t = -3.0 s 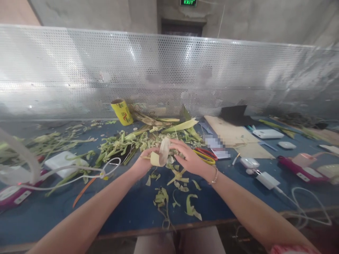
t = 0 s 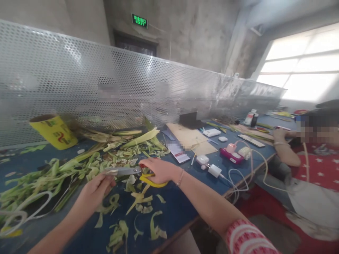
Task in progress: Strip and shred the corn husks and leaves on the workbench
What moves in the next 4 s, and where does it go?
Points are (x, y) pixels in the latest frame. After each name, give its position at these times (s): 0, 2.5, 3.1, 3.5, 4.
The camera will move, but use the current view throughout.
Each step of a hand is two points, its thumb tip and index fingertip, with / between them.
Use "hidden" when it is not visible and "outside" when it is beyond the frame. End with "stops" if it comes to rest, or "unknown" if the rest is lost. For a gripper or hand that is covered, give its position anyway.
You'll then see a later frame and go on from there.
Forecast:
scissors with red and yellow handles: (138, 171) (143, 167) (140, 171) (140, 168) (144, 174)
pale corn husk strip: (109, 180) (107, 178) (112, 189) (113, 182) (131, 168)
left hand: (118, 177)/(113, 185) (112, 170)/(113, 178) (120, 177)/(116, 185) (121, 174)/(121, 173) (142, 153)/(139, 156)
right hand: (144, 180)/(138, 166) (227, 142)/(226, 143) (147, 176)/(150, 170) (145, 172)/(148, 167) (146, 160)/(145, 153)

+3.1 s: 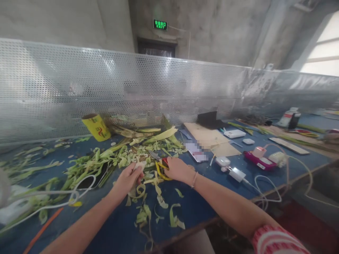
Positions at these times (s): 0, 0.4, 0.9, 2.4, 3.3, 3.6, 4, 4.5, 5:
pale corn husk strip: (139, 175) (139, 170) (154, 160) (168, 174) (170, 171) stops
left hand: (145, 166)/(141, 173) (145, 164)/(145, 163) (163, 148)/(160, 150) (168, 153)/(166, 160) (168, 154)/(167, 152) (171, 153)/(167, 151) (169, 154)/(167, 154) stops
right hand: (166, 169)/(169, 164) (165, 165)/(167, 162) (166, 155)/(166, 148) (170, 155)/(168, 157) (170, 153)/(168, 154) (169, 153)/(169, 153) (170, 153)/(168, 153) stops

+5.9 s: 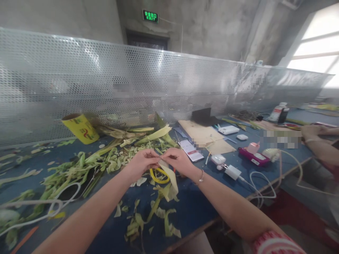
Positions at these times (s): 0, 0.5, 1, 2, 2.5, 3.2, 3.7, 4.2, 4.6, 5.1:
pale corn husk strip: (169, 176) (169, 177) (168, 176) (167, 176) (165, 177) (164, 174) (163, 173) (165, 171) (165, 169) (164, 168)
right hand: (163, 158)/(161, 161) (162, 160)/(161, 160) (162, 159)/(161, 159) (163, 158)/(162, 159) (161, 158)/(162, 158) (162, 156)/(161, 156) stops

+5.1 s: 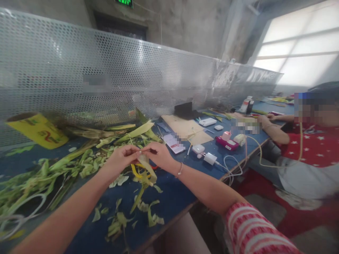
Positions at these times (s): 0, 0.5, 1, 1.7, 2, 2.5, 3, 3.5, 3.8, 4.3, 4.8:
scissors with red and yellow handles: (138, 168) (138, 168) (138, 168) (138, 168) (138, 168) (138, 168) (138, 168) (135, 162) (136, 162) (142, 138) (141, 143)
pale corn husk strip: (146, 165) (145, 166) (148, 164) (147, 163) (147, 162) (146, 165) (120, 140) (122, 142) (125, 142) (103, 134) (101, 131)
left hand: (145, 155)/(142, 154) (144, 156)/(140, 155) (143, 153)/(140, 154) (144, 153)/(140, 153) (145, 155)/(142, 155) (147, 163)/(144, 158) (123, 145)/(119, 141) (124, 146)/(120, 144) (123, 145)/(119, 144) (108, 137)/(103, 137) (106, 136)/(102, 135)
right hand: (144, 153)/(141, 153) (145, 153)/(142, 154) (145, 153)/(143, 153) (146, 152)/(143, 152) (145, 153)/(143, 155) (142, 157)/(139, 158) (154, 158)/(157, 157) (147, 167)/(150, 162) (146, 170)/(148, 165) (160, 146)/(153, 138) (156, 149)/(155, 139)

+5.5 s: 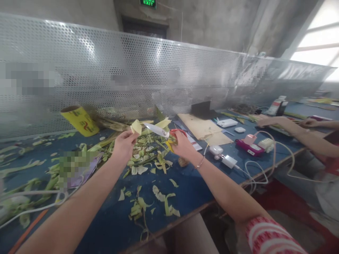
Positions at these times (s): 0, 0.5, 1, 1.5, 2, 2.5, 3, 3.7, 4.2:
scissors with red and yellow handles: (167, 135) (166, 144) (160, 147) (161, 148) (162, 146) (162, 146) (161, 146) (161, 144) (169, 127)
pale corn husk strip: (136, 128) (129, 124) (127, 123) (128, 122) (128, 123) (143, 131) (146, 133) (146, 133) (142, 129)
left hand: (140, 134)/(136, 135) (135, 131)/(129, 132) (132, 130)/(127, 131) (132, 130)/(128, 130) (133, 131)/(129, 131) (144, 135)/(141, 134) (149, 138)/(146, 135) (149, 138)/(145, 135) (148, 137)/(141, 133)
right hand: (172, 143)/(171, 134) (171, 149)/(172, 145) (166, 148)/(163, 146) (165, 148)/(166, 146) (156, 168)/(157, 166) unknown

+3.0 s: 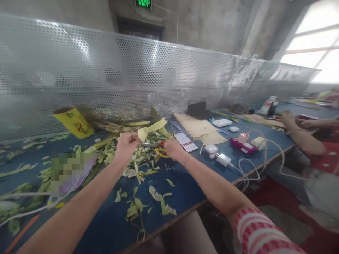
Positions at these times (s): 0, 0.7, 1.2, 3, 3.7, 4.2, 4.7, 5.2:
scissors with red and yellow handles: (157, 147) (157, 144) (165, 128) (154, 142) (158, 145) (158, 146) (160, 147) (165, 144)
pale corn husk strip: (142, 134) (142, 134) (138, 130) (137, 129) (126, 128) (134, 130) (142, 132) (140, 137)
left hand: (145, 139)/(142, 136) (145, 138)/(141, 136) (144, 138)/(137, 134) (137, 136)/(133, 136) (133, 134)/(127, 135) (141, 137)/(136, 138) (145, 139)/(142, 140) (144, 139)/(139, 142)
right hand: (167, 150)/(167, 148) (161, 151)/(167, 150) (165, 137)/(168, 133) (157, 152)/(158, 143) (158, 155)/(163, 145) (157, 155)/(161, 146) (160, 154)/(163, 151) (163, 150)/(167, 154)

